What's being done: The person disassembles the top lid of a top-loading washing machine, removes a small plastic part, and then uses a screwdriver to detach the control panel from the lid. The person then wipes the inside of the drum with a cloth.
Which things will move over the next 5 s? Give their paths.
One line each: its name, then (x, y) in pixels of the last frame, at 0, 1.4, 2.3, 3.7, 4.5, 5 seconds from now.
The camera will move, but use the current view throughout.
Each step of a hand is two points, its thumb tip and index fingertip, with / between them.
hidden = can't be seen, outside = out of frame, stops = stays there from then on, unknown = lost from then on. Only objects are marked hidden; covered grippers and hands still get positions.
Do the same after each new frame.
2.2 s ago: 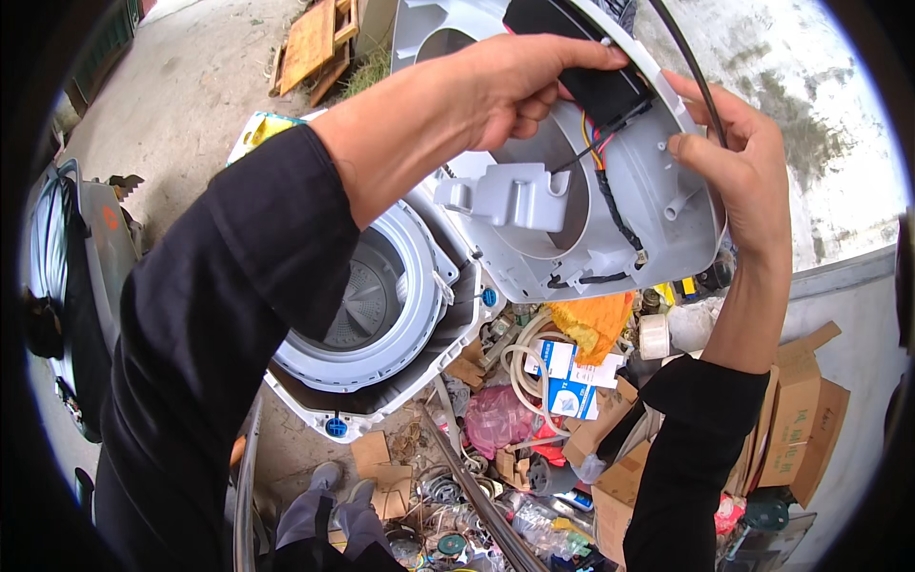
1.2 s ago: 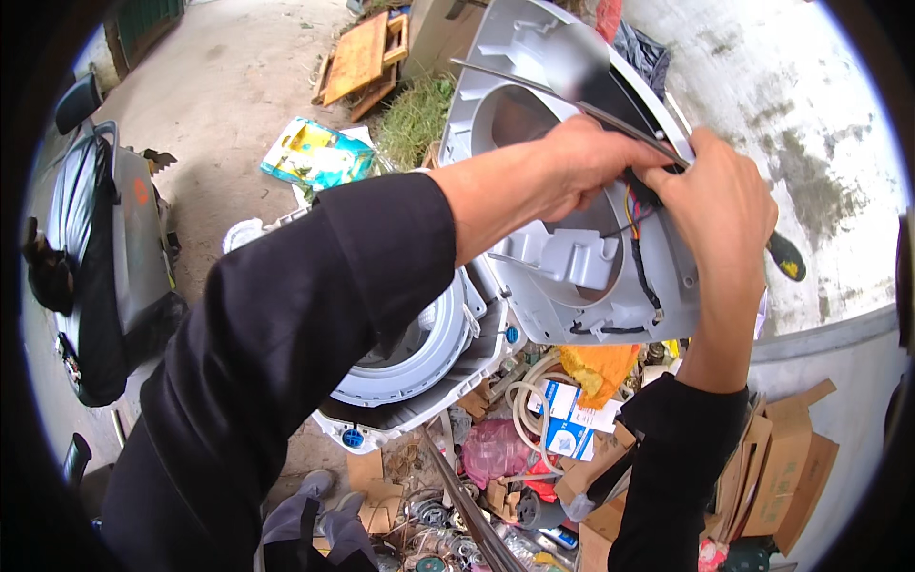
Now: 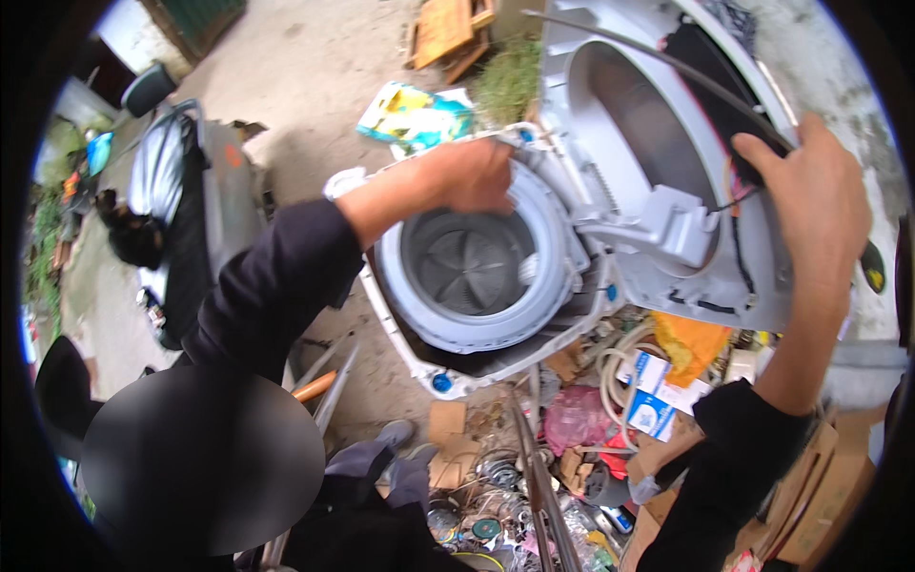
gray washing machine top lid: (661, 164) (676, 119) (668, 116) (667, 117) (664, 98) (661, 93)
black control panel box: (719, 97) (725, 96) (758, 112) (759, 115) (754, 116) (774, 165)
long screwdriver with black and yellow handle: (758, 126) (769, 141) (802, 149) (794, 142) (751, 159) (752, 173)
left hand: (498, 202)/(482, 187) (324, 327)/(328, 312) (747, 108)/(720, 132) (746, 97)/(738, 128) (744, 93)/(732, 121) (700, 38)/(708, 106)
right hand: (757, 139)/(804, 151) (762, 149)/(800, 153) (782, 161)/(818, 174) (793, 156)/(822, 121) (760, 177)/(803, 156) (764, 194)/(807, 180)

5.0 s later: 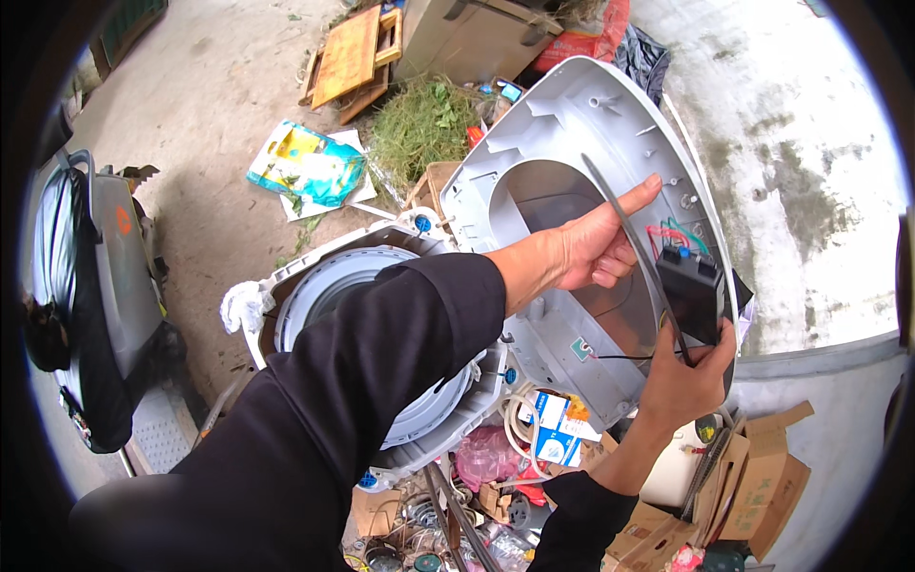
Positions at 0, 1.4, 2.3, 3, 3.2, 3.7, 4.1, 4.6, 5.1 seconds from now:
black control panel box: (689, 297) (677, 278) (678, 279) (668, 262) stops
long screwdriver with black and yellow handle: (665, 303) (658, 296) (652, 290) (657, 272) (657, 272) (659, 267) (668, 267) (673, 257) (687, 254)
left hand: (648, 170)/(636, 245) (641, 183)/(644, 236) (651, 226)/(629, 243) (635, 209)/(616, 241) (630, 195)/(615, 241) (634, 184)/(605, 234) (634, 189)/(604, 231) (629, 181)/(602, 237) (627, 182)/(602, 229)
right hand: (674, 323)/(720, 315) (664, 320)/(709, 302) (658, 328)/(705, 303) (656, 304)/(708, 292) (653, 305)/(707, 294) (650, 304)/(704, 296) (661, 302)/(699, 302) (671, 298)/(700, 301) (674, 298)/(694, 304)

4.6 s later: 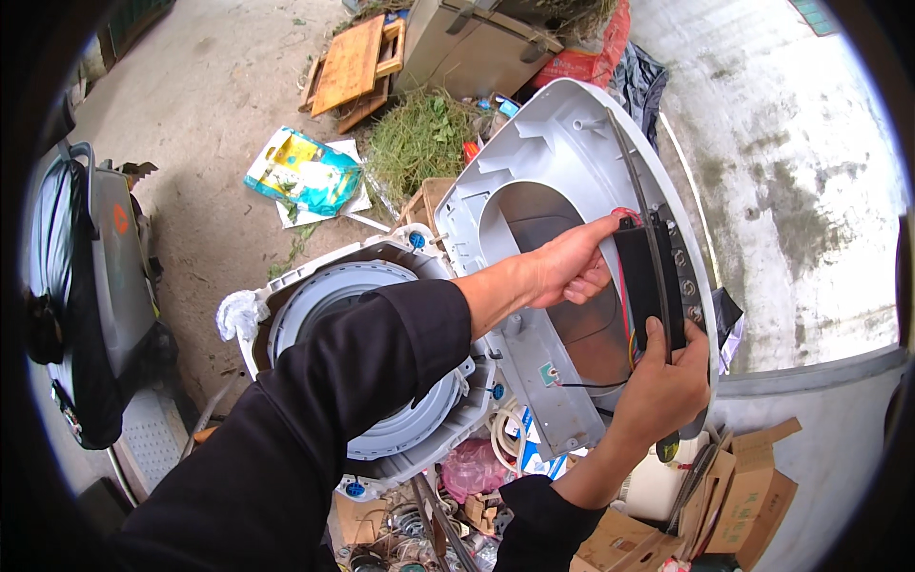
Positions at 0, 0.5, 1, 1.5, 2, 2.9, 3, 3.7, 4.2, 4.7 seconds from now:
gray washing machine top lid: (578, 250) (576, 250) (567, 248) (567, 246) (570, 250) (583, 255) (592, 263) (609, 293) (607, 296) (618, 292)
black control panel box: (650, 285) (649, 284) (652, 279) (659, 278) (663, 275) (661, 274) (663, 269) (648, 271) (647, 274) (629, 290)
long screwdriver with black and yellow handle: (659, 283) (673, 281) (679, 276) (686, 275) (690, 273) (685, 306) (668, 335) (626, 336) (647, 327) (625, 328)
left hand: (619, 209)/(590, 263) (618, 210)/(591, 255) (624, 207)/(597, 254) (631, 205)/(593, 257) (632, 206)/(592, 261) (666, 264)/(631, 286) (662, 256)/(627, 280) (640, 241)/(603, 264) (635, 242)/(603, 269) (619, 271)/(584, 280)
right hand: (656, 323)/(684, 326) (658, 323)/(679, 328) (663, 318)/(686, 321) (669, 315)/(693, 319) (682, 309)/(697, 313) (678, 314)/(695, 314) (658, 334)/(680, 325) (640, 352)/(656, 349) (641, 334)/(649, 340) (630, 349)/(650, 344)

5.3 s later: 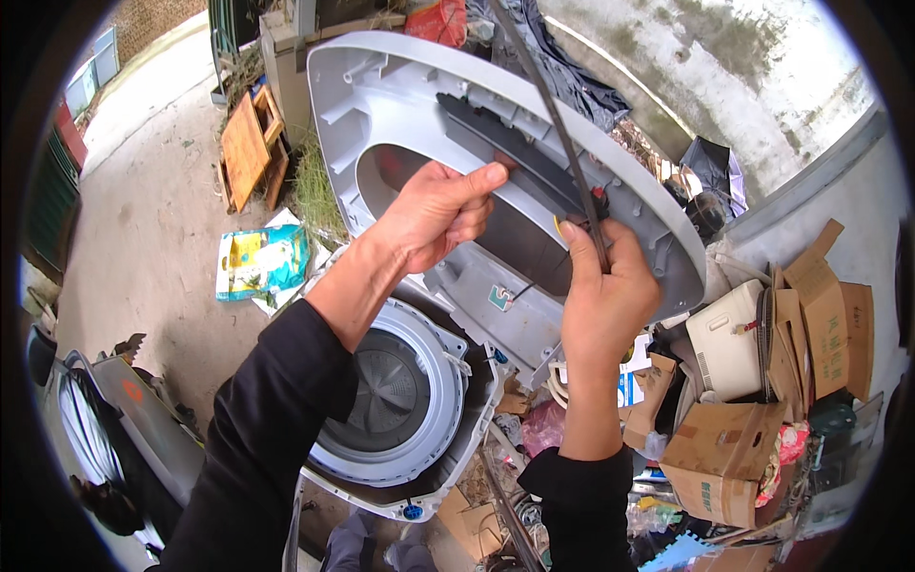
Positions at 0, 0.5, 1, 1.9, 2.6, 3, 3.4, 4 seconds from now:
black control panel box: (519, 157) (519, 157) (517, 150) (476, 181) (515, 167) (532, 150) stops
long screwdriver with black and yellow handle: (583, 193) (599, 196) (621, 220) (577, 204) (599, 207) (649, 214) (648, 231) (677, 245)
left hand: (496, 166)/(468, 197) (497, 159)/(463, 195) (493, 145)/(460, 183) (454, 183)/(453, 192) (492, 172)/(481, 184) (509, 156)/(468, 188) (499, 153)/(463, 187) (508, 151)/(458, 194)
right hand: (572, 228)/(590, 224) (571, 220)/(584, 226) (578, 221)/(585, 223) (553, 244)/(563, 226) (562, 227)/(572, 227) (585, 205)/(590, 212) (584, 210)/(594, 210) (614, 195)/(618, 194)

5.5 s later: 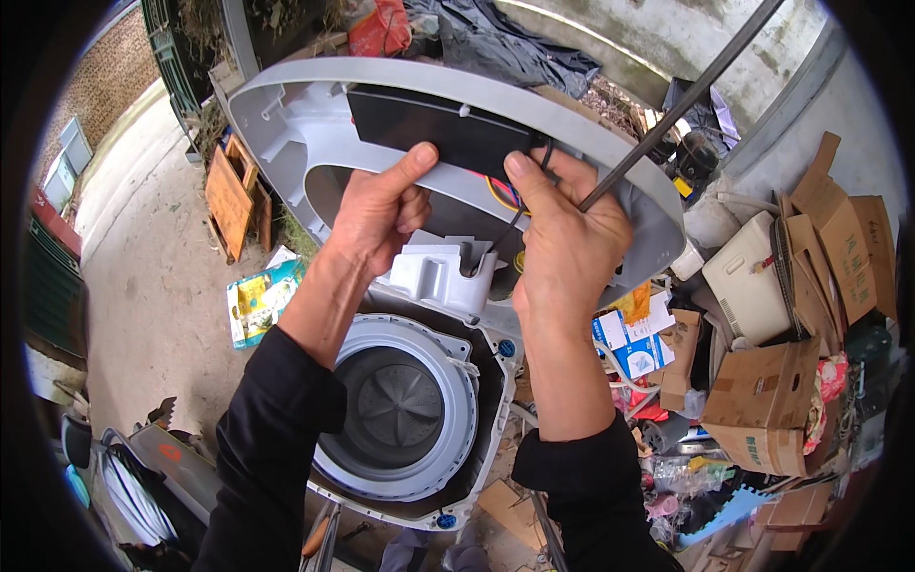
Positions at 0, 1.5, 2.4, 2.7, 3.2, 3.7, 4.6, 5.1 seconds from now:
gray washing machine top lid: (450, 186) (430, 198) (433, 171) (422, 174) (420, 173) (396, 192) (433, 178) (435, 174)
black control panel box: (446, 132) (455, 113) (470, 114) (471, 117) (465, 115) (459, 115) (464, 111) (470, 108)
long screwdriver with black and yellow handle: (615, 176) (637, 206) (440, 201) (448, 193) (421, 188) (435, 181) (417, 192) (627, 167)
left hand: (426, 141)/(400, 184) (460, 128)/(418, 182) (455, 131)/(455, 154) (464, 134)/(461, 158) (462, 129)/(475, 161) (466, 121)/(462, 155) (450, 125)/(461, 160) (465, 121)/(448, 150)
right hand: (510, 159)/(532, 152) (544, 184)/(570, 182) (436, 222)/(435, 200) (448, 207)/(451, 195) (439, 197)/(449, 197) (440, 193)/(455, 193) (430, 200)/(440, 190) (557, 158)/(566, 165)

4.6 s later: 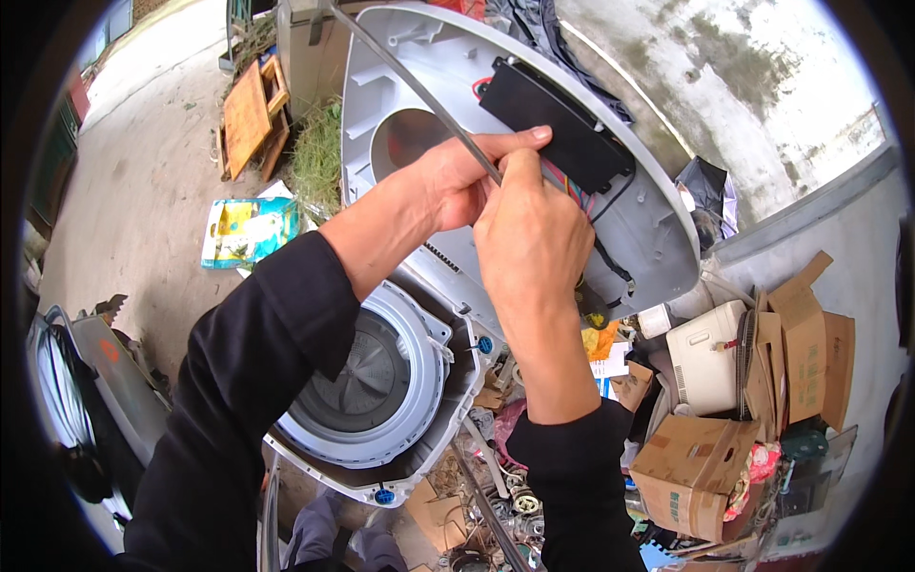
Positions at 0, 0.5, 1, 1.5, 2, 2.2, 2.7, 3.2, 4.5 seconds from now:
long screwdriver with black and yellow handle: (493, 174) (668, 221) (653, 245) (651, 242) (648, 236) (648, 233) (651, 224) (658, 206) (655, 212)
left hand: (541, 131)/(536, 164) (552, 134)/(528, 151) (547, 136)/(506, 159) (546, 138)/(498, 158) (543, 138)/(489, 158) (546, 138)/(491, 157) (542, 137)/(498, 159) (535, 133)/(484, 158) (539, 133)/(486, 158)
right hand: (503, 186)/(515, 181) (618, 194)/(620, 202) (621, 197)/(617, 195) (629, 194)/(626, 189) (632, 190)/(631, 183) (631, 184)/(632, 180) (627, 176)/(628, 190) (626, 172)/(621, 182) (626, 171)/(614, 182)

